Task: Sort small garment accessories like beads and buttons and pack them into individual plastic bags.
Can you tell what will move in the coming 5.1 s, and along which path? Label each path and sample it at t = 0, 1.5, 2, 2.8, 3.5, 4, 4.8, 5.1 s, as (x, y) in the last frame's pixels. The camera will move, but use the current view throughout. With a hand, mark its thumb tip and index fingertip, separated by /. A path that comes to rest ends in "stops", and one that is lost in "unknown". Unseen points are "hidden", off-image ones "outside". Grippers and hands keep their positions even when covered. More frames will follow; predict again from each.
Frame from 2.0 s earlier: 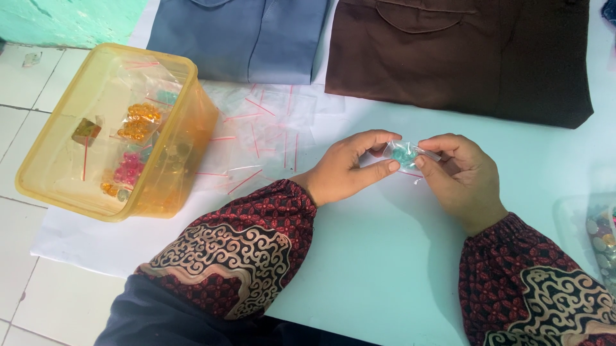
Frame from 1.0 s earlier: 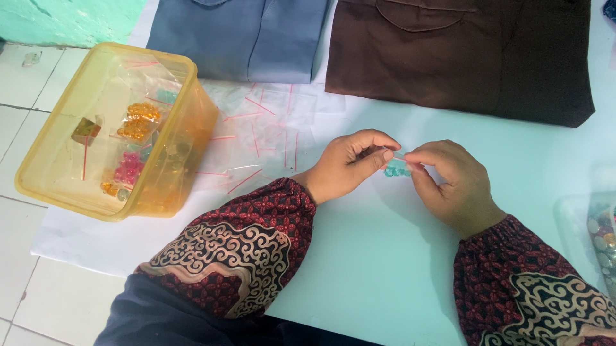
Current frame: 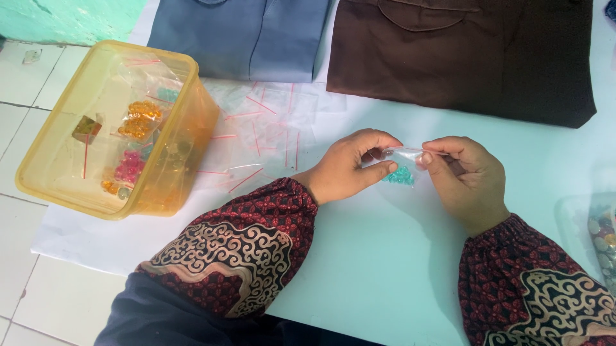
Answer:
left hand: (394, 165)/(398, 146) (384, 153)/(393, 145) (399, 161)/(401, 149) (396, 156)/(397, 152) (395, 157)/(398, 153) (395, 160)/(398, 155) stops
right hand: (428, 153)/(424, 147) (397, 181)/(394, 162) (403, 171)/(404, 158) stops

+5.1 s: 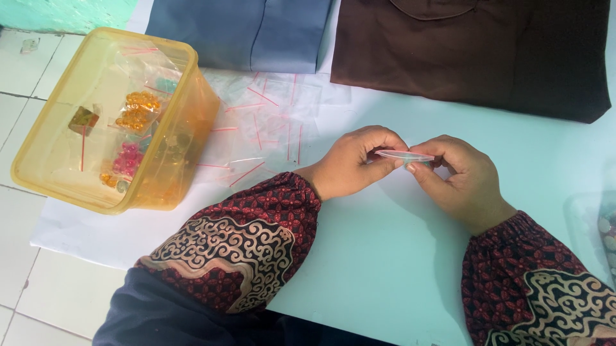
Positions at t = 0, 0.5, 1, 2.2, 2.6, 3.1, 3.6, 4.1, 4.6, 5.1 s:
small zip bag of teal beads: (405, 159) (408, 157) (409, 157) (417, 156) (418, 147) (424, 138) (423, 135) (418, 130) (423, 131) (422, 152)
left hand: (400, 158)/(403, 151) (399, 155)/(405, 150) (394, 157)/(404, 152) (399, 165)/(404, 155) (402, 167)/(405, 150) (400, 171)/(408, 145) (403, 165)/(409, 147) (397, 158)/(404, 140) (394, 145)/(407, 138) (394, 170)/(415, 152)
right hand: (411, 164)/(412, 154) (418, 157)/(417, 153) (419, 156)/(418, 153) (424, 159)/(429, 146) (405, 172)/(422, 158) (414, 172)/(423, 146) (413, 171)/(419, 141) (425, 156)/(427, 135) (428, 157)/(434, 134) (429, 180)/(441, 158)

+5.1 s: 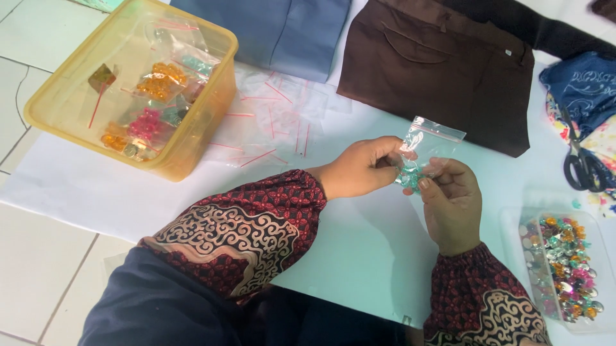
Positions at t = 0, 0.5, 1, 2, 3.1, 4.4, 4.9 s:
small zip bag of teal beads: (425, 155) (382, 190) (283, 206) (111, 56) hidden hidden hidden
left hand: (395, 171)/(412, 158) (352, 204)/(369, 184) (275, 225)/(285, 205) (117, 64)/outside (415, 218)/(421, 208) (411, 221)/(422, 212) (478, 242)/(483, 225)
right hand: (419, 182)/(431, 165) (391, 218)/(401, 196) (324, 230)/(325, 207) (251, 92)/(255, 50) (458, 182)/(465, 168) (535, 251)/(530, 233) (525, 237)/(532, 229)

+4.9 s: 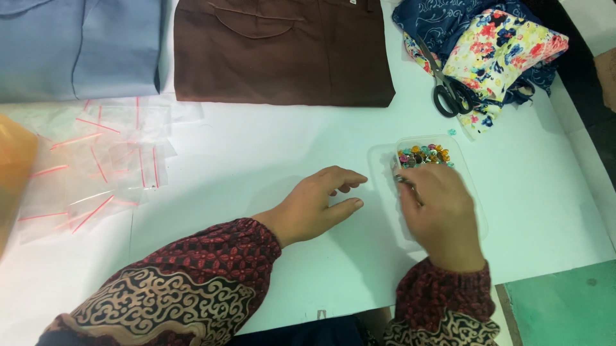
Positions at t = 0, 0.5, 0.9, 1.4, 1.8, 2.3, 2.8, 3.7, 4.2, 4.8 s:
round silver button: (398, 179) (351, 189) (316, 197) (316, 202) stops
round silver button: hidden hidden hidden hidden hidden hidden (369, 189) (302, 193) stops
left hand: (357, 202)/(361, 182) (311, 206)/(326, 192) (312, 205)/(322, 186) (321, 205)/(330, 195) (318, 203)/(326, 193) (319, 200)/(325, 192) (340, 209)/(343, 195) (298, 199)/(305, 185) (298, 203)/(302, 189) (299, 204)/(306, 191)
right hand: (396, 181)/(399, 171) (315, 209)/(314, 205) (315, 211)/(314, 202) (438, 187)/(423, 176) (435, 193)/(414, 186) (422, 194)/(416, 183) (370, 193)/(369, 183) (315, 191)/(305, 193) (380, 200)/(373, 195) (440, 204)/(430, 185)

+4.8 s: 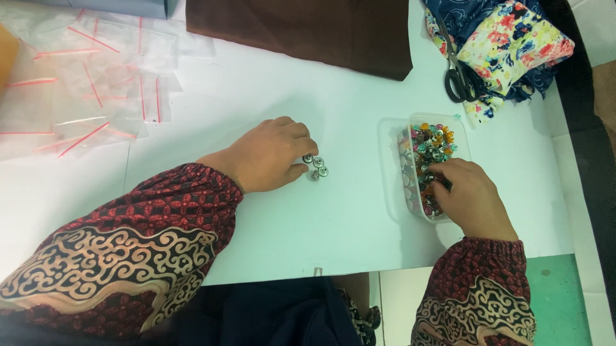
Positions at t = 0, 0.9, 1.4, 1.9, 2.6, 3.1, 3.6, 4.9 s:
round silver button: hidden hidden hidden (475, 205) (438, 219) (428, 215) (323, 188) hidden
left hand: (304, 167)/(313, 155) (304, 166)/(314, 156) (382, 188)/(382, 187) (417, 169)/(418, 178) (436, 173)/(422, 174) (412, 180)/(415, 182) (283, 174)/(285, 179) (421, 169)/(414, 172)
right hand: (438, 186)/(431, 168) (442, 182)/(433, 167) (461, 172)/(448, 162) (494, 212)/(488, 211) (451, 223)/(449, 227) (441, 220)/(429, 225) (330, 192)/(321, 194) (438, 188)/(437, 178)

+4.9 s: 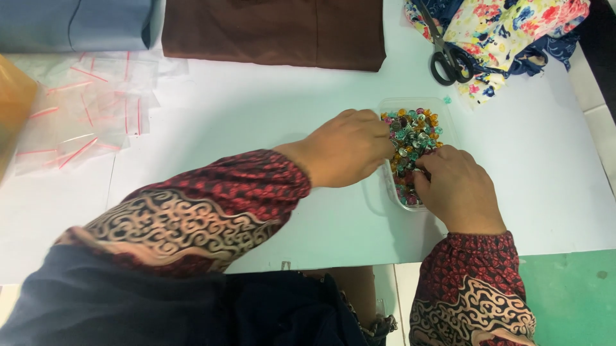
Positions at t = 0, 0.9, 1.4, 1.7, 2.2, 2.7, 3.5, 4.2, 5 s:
round silver button: hidden hidden (396, 146) (268, 138) (241, 153) (250, 160) (250, 162) (276, 172) (277, 175)
round silver button: hidden hidden hidden (427, 163) (260, 124) (279, 146) stops
left hand: (381, 154)/(377, 159) (402, 146)/(396, 145) (380, 134)/(387, 145) (262, 136)/(264, 137) (238, 147)/(235, 151) (245, 155)/(242, 161) (249, 166)/(256, 157) (258, 186)/(269, 171) (253, 181)/(264, 160)
right hand: (419, 176)/(419, 166) (419, 167)/(420, 166) (424, 167)/(423, 165) (437, 165)/(432, 165) (269, 122)/(269, 125) (283, 143)/(284, 144) (295, 147)/(281, 146) (299, 147)/(284, 147) (291, 161)/(281, 157)

